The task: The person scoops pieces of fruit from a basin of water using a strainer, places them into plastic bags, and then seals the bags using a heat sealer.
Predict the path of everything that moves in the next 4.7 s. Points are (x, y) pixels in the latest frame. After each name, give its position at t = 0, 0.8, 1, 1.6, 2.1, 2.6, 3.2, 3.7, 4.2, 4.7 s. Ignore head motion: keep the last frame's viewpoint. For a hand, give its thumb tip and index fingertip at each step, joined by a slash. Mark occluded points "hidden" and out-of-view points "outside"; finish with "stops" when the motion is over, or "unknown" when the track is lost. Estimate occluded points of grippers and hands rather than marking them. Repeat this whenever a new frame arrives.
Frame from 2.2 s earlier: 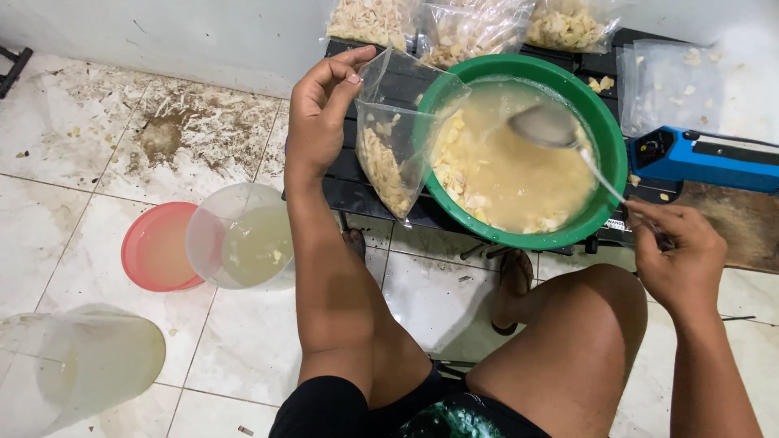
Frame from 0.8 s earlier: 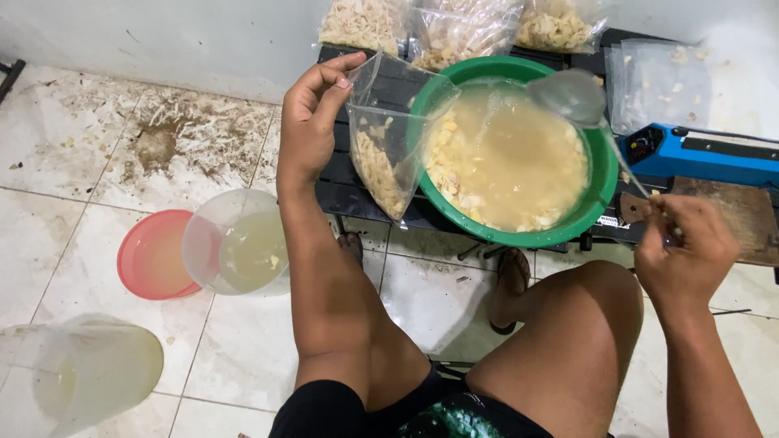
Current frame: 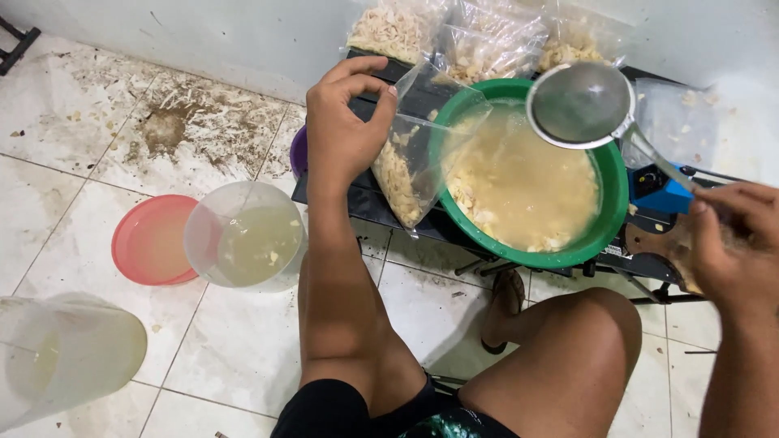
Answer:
metal mesh strainer: (592, 112) (439, 124) (424, 141) (433, 134) (461, 115) (422, 138) (450, 100) (460, 99) (546, 175) (539, 171)
clear plastic bag of fruit pieces: (414, 152) (400, 166) (399, 167) (401, 168) (395, 167) (395, 163) (395, 157) (373, 156) (385, 144) (387, 142)
left hand: (390, 89)/(397, 101) (391, 83)/(389, 101) (391, 85)/(389, 102) (393, 87)/(398, 94) (375, 86)/(385, 90) (377, 84)/(385, 89) (401, 81)/(408, 73) (349, 78)/(356, 78) (339, 84)/(344, 82) (348, 96)/(353, 97)
right hand: (699, 203)/(701, 194) (565, 110)/(547, 80) (533, 101)/(513, 94) (553, 107)/(524, 92) (606, 61)/(601, 54) (534, 111)/(503, 90) (588, 120)/(578, 110) (611, 121)/(602, 118) (621, 247)/(614, 246) (631, 252)/(641, 241)

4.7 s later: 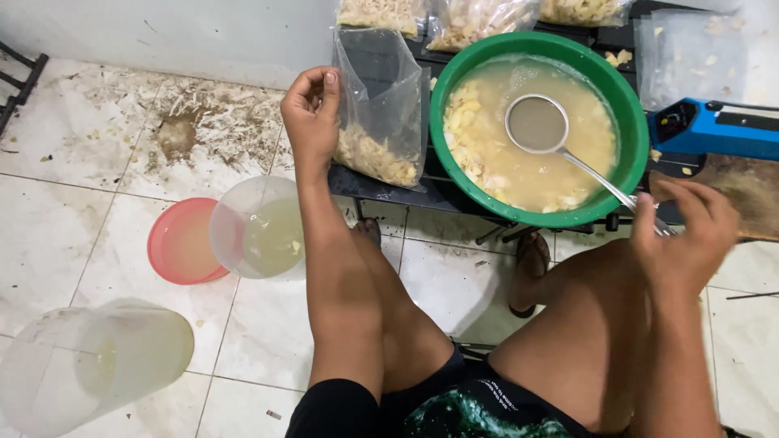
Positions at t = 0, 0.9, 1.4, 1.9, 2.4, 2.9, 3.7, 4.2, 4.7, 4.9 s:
clear plastic bag of fruit pieces: (380, 116) (387, 129) (579, 194) outside outside outside outside outside outside (772, 167)
left hand: (333, 74)/(339, 73) (306, 92)/(317, 97) (517, 161)/(512, 166) outside outside outside (754, 78)/(752, 88) (745, 81)/(739, 91) (739, 82)/(735, 92) (723, 86)/(720, 82)
right hand: (648, 197)/(657, 185) (459, 148)/(457, 147) (695, 217)/(675, 218) outside outside outside outside unknown

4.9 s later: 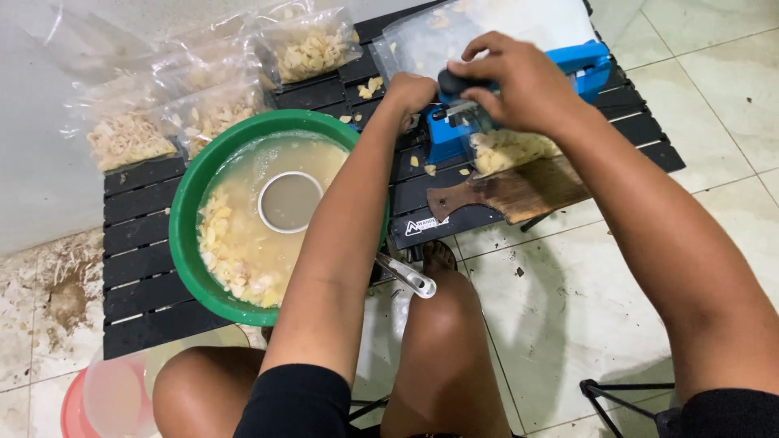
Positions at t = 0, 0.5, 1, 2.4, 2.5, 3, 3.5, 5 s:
clear plastic bag of fruit pieces: (509, 148) (492, 141) stops
blue heat sealer: (517, 100) (514, 95) (527, 83) (509, 87) (510, 86) (512, 90) (507, 95) (491, 104)
left hand: (433, 92)/(424, 93) (438, 69)/(412, 92) (433, 92)/(421, 83) (421, 97)/(423, 105) (418, 98)/(419, 88) (443, 94)/(446, 95) (443, 96)/(456, 92) (436, 75)/(432, 90)
right hand: (469, 95)/(452, 66) (443, 98)/(450, 101) (442, 80)/(457, 94) (448, 80)/(440, 75) (450, 79)/(441, 73) (442, 87)/(451, 76) (453, 89)/(474, 69) (449, 94)/(495, 84)

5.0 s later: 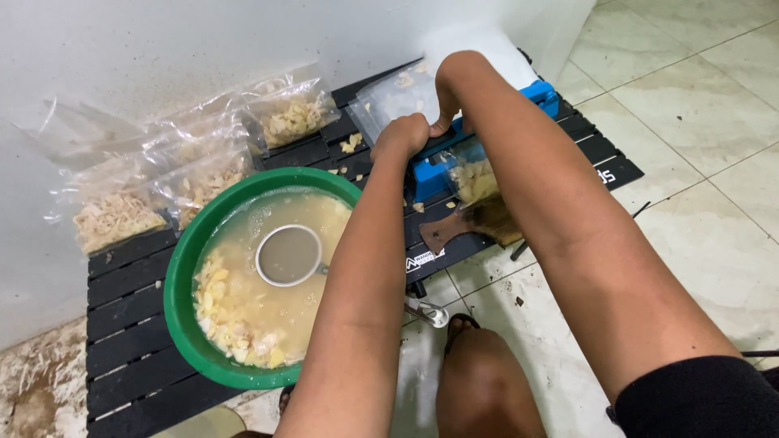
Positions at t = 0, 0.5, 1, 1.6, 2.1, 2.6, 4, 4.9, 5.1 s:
clear plastic bag of fruit pieces: (472, 175) (472, 175) (472, 175) (472, 175) (472, 175) (472, 175) (492, 156) (489, 153) (485, 154)
blue heat sealer: (463, 146) (474, 145) (474, 147) (467, 143) (470, 144) (468, 143) (493, 135) (480, 136) (480, 136)
left hand: (415, 122)/(414, 136) (411, 122)/(414, 138) (411, 121)/(410, 135) (405, 114)/(385, 121) (400, 111)/(379, 111) (399, 110)/(382, 110) (434, 147)/(431, 151) (428, 150)/(422, 151) (423, 147)/(424, 153)
right hand: (429, 137)/(467, 125) (427, 136)/(462, 132) (430, 135)/(460, 125) (427, 132)/(427, 117) (421, 129)/(427, 114) (422, 128)/(427, 114) (502, 25)/(495, 10) (526, 102)/(519, 89) (512, 114)/(506, 108)

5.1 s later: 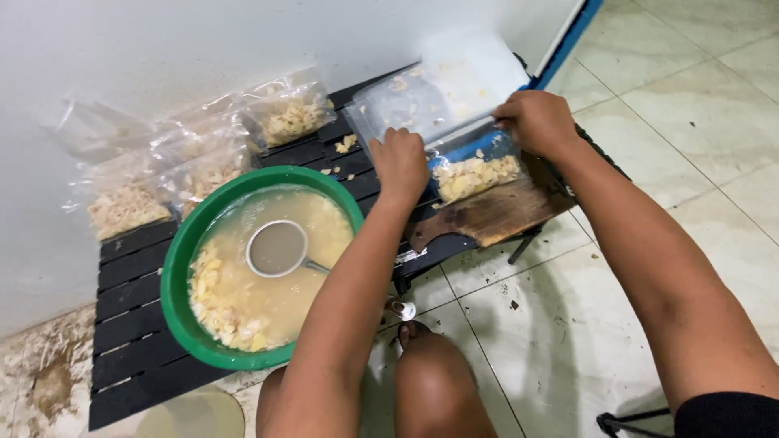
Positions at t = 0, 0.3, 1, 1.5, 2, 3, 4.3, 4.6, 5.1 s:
clear plastic bag of fruit pieces: (472, 162) (474, 159) (320, 103) (286, 130) (292, 131) (292, 140) stops
empty clear plastic bag: hidden hidden hidden hidden hidden (395, 102) outside outside (1, 395)
left hand: (412, 153)/(413, 159) (408, 149)/(413, 158) (244, 114)/(258, 107) (223, 142)/(232, 142) (235, 135)/(241, 126) (27, 286)/(9, 271) outside outside outside
right hand: (501, 122)/(495, 117) (505, 113)/(506, 110) (363, 55)/(364, 58) (309, 89)/(313, 97) (321, 89)/(324, 89) (386, 69)/(390, 79) outside (25, 392)/(16, 377) (50, 417)/(35, 380)

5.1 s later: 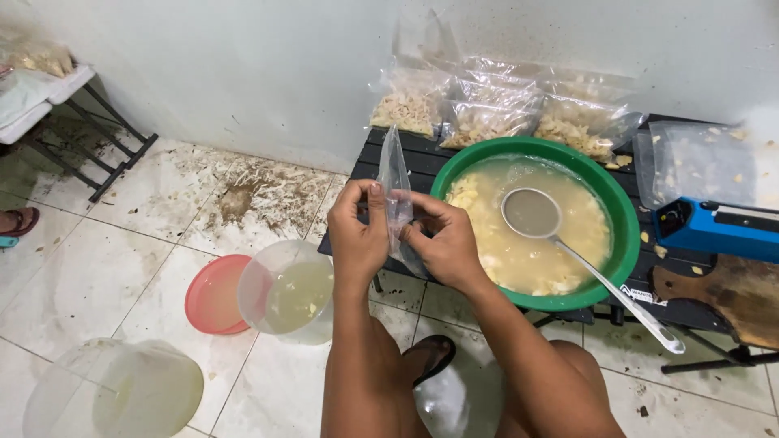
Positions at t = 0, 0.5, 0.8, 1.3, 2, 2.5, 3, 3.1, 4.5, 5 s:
empty clear plastic bag: (394, 189) (399, 195) (384, 185) (389, 190) (406, 166) (401, 175) (403, 188) (412, 183) (395, 225) (405, 220)
left hand: (367, 180)/(387, 195) (376, 202)/(378, 185) (366, 192)/(372, 186) (348, 184)/(353, 177) (369, 190)/(366, 177) (385, 203)/(384, 195) (360, 201)/(362, 196) (362, 202)/(365, 197) (383, 205)/(388, 190) (381, 202)/(384, 193)
right hand: (392, 223)/(395, 192) (405, 186)/(409, 175) (396, 183)/(400, 175) (421, 182)/(424, 171) (418, 197)/(417, 192) (416, 197)/(414, 194) (428, 213)/(429, 197) (436, 216)/(443, 187) (403, 220)/(403, 215) (450, 196)/(451, 188)

